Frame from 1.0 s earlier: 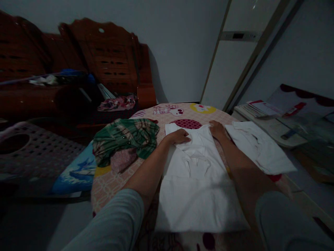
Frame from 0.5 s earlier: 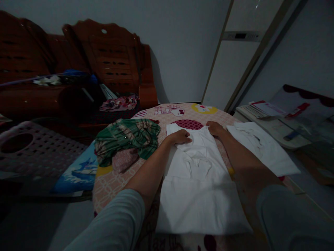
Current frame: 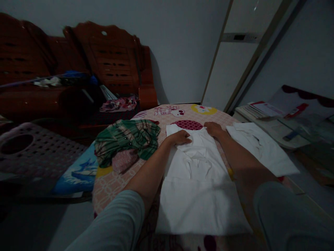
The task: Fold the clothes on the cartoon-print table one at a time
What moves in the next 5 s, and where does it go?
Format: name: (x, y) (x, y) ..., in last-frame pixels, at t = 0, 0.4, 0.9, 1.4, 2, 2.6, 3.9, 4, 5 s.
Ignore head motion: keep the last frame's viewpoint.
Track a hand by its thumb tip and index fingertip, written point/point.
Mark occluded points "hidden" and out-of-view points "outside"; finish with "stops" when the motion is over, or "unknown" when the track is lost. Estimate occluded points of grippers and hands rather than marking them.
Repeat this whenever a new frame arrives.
white T-shirt: (200, 181) (200, 181) (199, 182) (198, 181) (198, 182) (197, 180) (199, 177) (201, 168) (194, 151)
left hand: (190, 143)/(186, 144) (192, 136)/(188, 138) (190, 137)/(188, 137) (186, 138)/(188, 133) (187, 133)/(190, 130) (197, 119)/(198, 115) (180, 164)/(181, 161) (179, 146)/(181, 144) (184, 133)/(186, 127)
right hand: (207, 128)/(204, 127) (214, 123)/(212, 122) (213, 129)/(212, 130) (199, 157)/(200, 159) (195, 164)/(194, 162) (213, 154)/(210, 154) (233, 167)/(230, 165) (231, 150)/(229, 149) (205, 135)/(203, 130)

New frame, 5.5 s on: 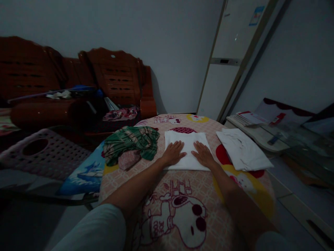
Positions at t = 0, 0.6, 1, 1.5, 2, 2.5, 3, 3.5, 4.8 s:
left hand: (185, 153)/(184, 144) (186, 153)/(184, 144) (186, 153)/(184, 144) (184, 154)/(186, 144) (192, 165)/(194, 152) (170, 136)/(166, 129) (170, 136)/(169, 132) (170, 133)/(173, 129) (176, 148)/(177, 149)
right hand: (192, 152)/(193, 144) (193, 152)/(193, 144) (193, 152)/(194, 144) (193, 152)/(195, 144) (194, 152)/(194, 144) (207, 140)/(206, 139) (203, 136)/(201, 133) (212, 136)/(211, 134) (211, 150)/(208, 152)

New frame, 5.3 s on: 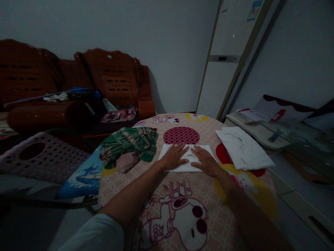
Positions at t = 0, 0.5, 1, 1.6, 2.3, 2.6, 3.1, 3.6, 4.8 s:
left hand: (188, 161)/(189, 148) (188, 162)/(190, 148) (188, 162)/(190, 149) (188, 154)/(190, 149) (194, 155)/(196, 151) (194, 152)/(197, 150) (195, 153)/(198, 151) (195, 154)/(198, 152) (198, 157)/(203, 159)

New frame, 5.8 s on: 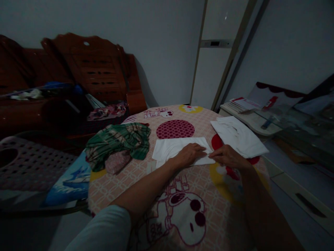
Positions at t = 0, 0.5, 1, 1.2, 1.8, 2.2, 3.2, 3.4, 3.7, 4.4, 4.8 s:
left hand: (200, 156)/(207, 156) (197, 152)/(207, 149) (201, 158)/(207, 156) (200, 159)/(207, 157) (198, 164)/(208, 159) (198, 164)/(210, 161) (159, 146)/(158, 140) (160, 145)/(160, 139) (161, 141)/(161, 138) (166, 147)/(163, 154) (166, 152)/(169, 153)
right hand: (212, 157)/(209, 160) (207, 152)/(205, 152) (210, 148)/(213, 155) (211, 146)/(216, 154) (211, 151)/(216, 160) (210, 150)/(210, 150) (166, 160)/(163, 154) (165, 160)/(162, 155) (172, 149)/(169, 149) (174, 145)/(172, 147) (166, 153)/(167, 144)

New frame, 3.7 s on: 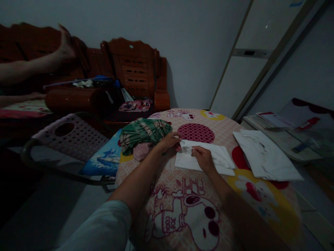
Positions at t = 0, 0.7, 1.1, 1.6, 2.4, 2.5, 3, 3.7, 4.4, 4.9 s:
left hand: (183, 140)/(183, 137) (186, 148)/(182, 153) (186, 152)/(188, 154) (184, 149)/(182, 152) (181, 146)/(177, 150) (182, 144)/(179, 147) (181, 143)/(179, 145) unknown
right hand: (193, 150)/(189, 150) (196, 147)/(193, 148) (187, 152)/(188, 145) (192, 147)/(190, 146) (192, 147)/(190, 146) (192, 147)/(190, 147) (189, 151)/(185, 149) (186, 157)/(180, 154) (180, 164)/(179, 157) (180, 163)/(178, 157)

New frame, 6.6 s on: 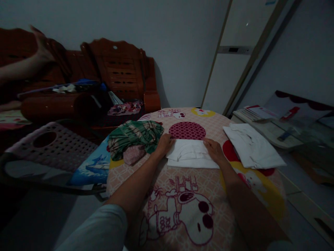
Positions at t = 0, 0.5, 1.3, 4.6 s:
white T-shirt: (192, 153) (194, 153) (195, 152) (253, 142)
left hand: (174, 140)/(174, 137) (172, 143)/(170, 140) (175, 140)/(172, 147) (177, 142)/(180, 139)
right hand: (205, 142)/(202, 140) (213, 145)/(214, 146) (213, 146)/(213, 137) (199, 132)/(197, 124)

